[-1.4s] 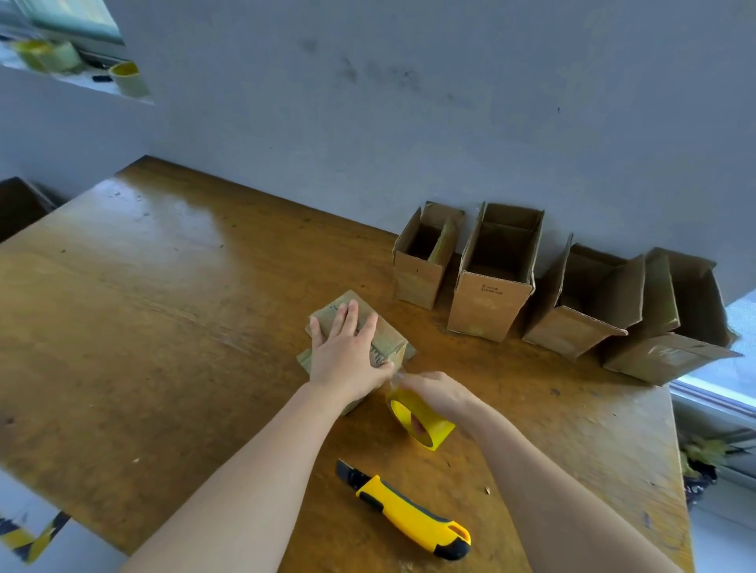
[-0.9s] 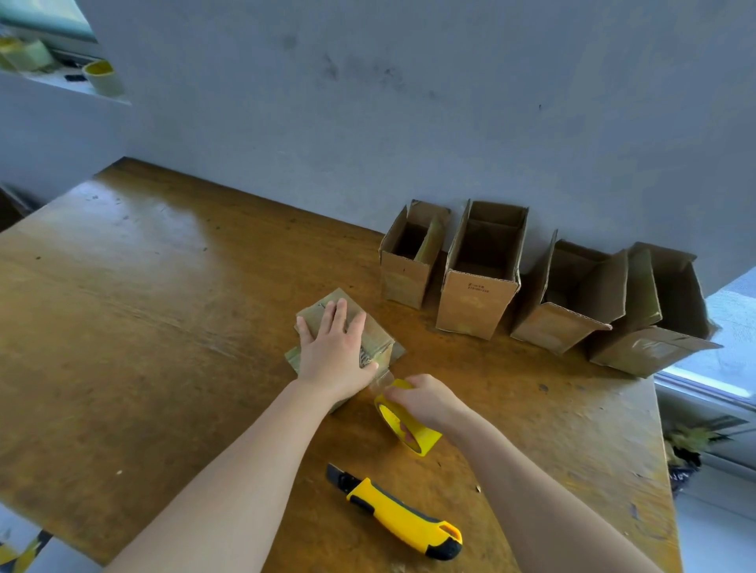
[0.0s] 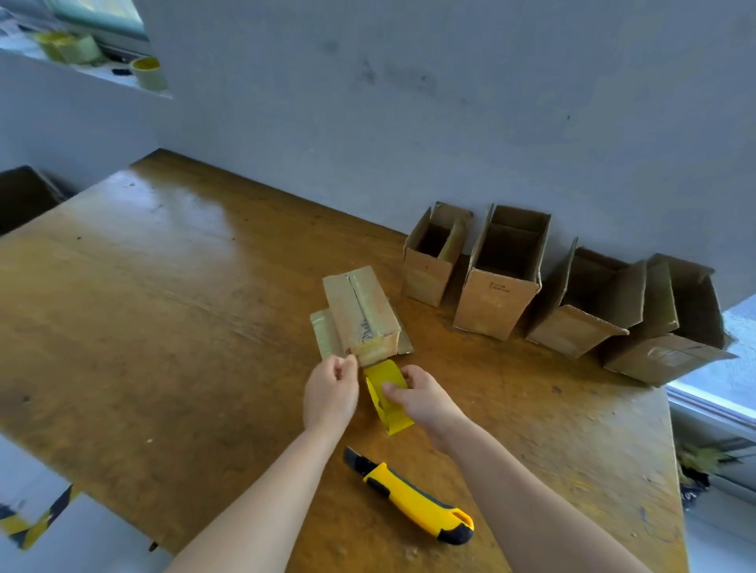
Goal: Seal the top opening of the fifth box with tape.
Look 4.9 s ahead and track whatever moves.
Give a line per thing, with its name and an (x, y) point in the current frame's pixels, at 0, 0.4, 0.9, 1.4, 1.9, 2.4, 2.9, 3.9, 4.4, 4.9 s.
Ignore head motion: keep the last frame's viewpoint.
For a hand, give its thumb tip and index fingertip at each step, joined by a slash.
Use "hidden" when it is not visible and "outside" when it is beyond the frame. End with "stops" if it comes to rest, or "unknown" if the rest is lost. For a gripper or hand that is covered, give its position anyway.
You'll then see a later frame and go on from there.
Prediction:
yellow tape roll: (389, 396) (377, 395) (339, 392) (340, 400) (340, 401) (333, 404) (335, 406) (317, 413) (323, 418) (323, 418)
yellow and black utility knife: (413, 500) (413, 500) (426, 433) (406, 369) (403, 358) (428, 421) (412, 422) stops
left hand: (350, 353)/(353, 367) (379, 365)/(376, 358) (342, 349)/(344, 348) (341, 358)/(340, 359) (342, 356)/(340, 356) (344, 360)/(342, 360) (346, 354)/(344, 351) (361, 434)/(359, 406) (337, 350)/(317, 305) (346, 358)/(343, 299)
right hand: (380, 380)/(388, 370) (375, 424)/(401, 411) (427, 448)/(425, 441) (374, 353)/(400, 360) (366, 349)/(400, 360) (395, 416)/(418, 398) (346, 351)/(352, 307) (346, 352)/(351, 308) (353, 355)/(355, 305) (369, 360)/(363, 310)

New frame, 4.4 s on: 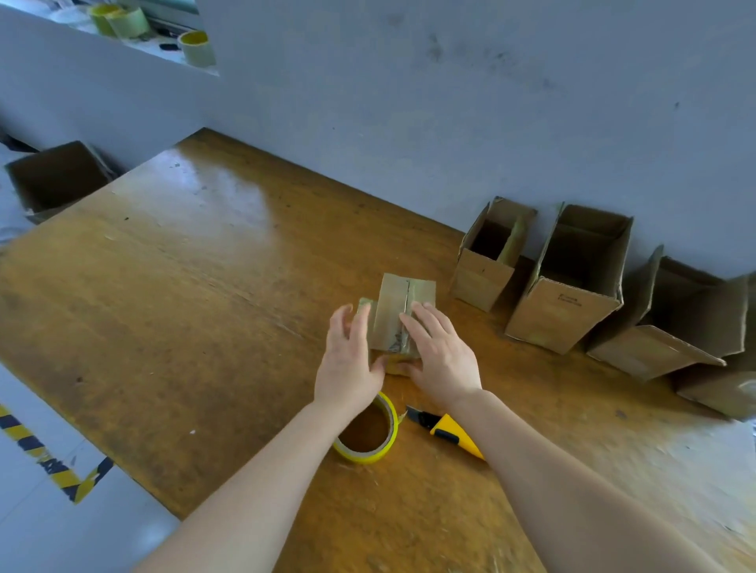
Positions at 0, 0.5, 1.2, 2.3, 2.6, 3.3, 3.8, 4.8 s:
small cardboard box: (399, 323) (404, 319) (398, 302) (361, 325) (353, 327) (408, 222) (424, 220) (433, 224)
left hand: (384, 355)/(366, 307) (391, 362)/(393, 301) (390, 335)/(353, 281) (329, 325)/(319, 332) (317, 327)/(315, 318) (391, 226)/(398, 222) (411, 235)/(410, 218) (413, 246)/(421, 227)
right hand: (400, 360)/(405, 308) (416, 366)/(413, 313) (439, 330)/(443, 328) (354, 354)/(357, 318) (370, 345)/(413, 315) (439, 249)/(446, 241) (448, 249)/(463, 236) (429, 275)/(463, 247)

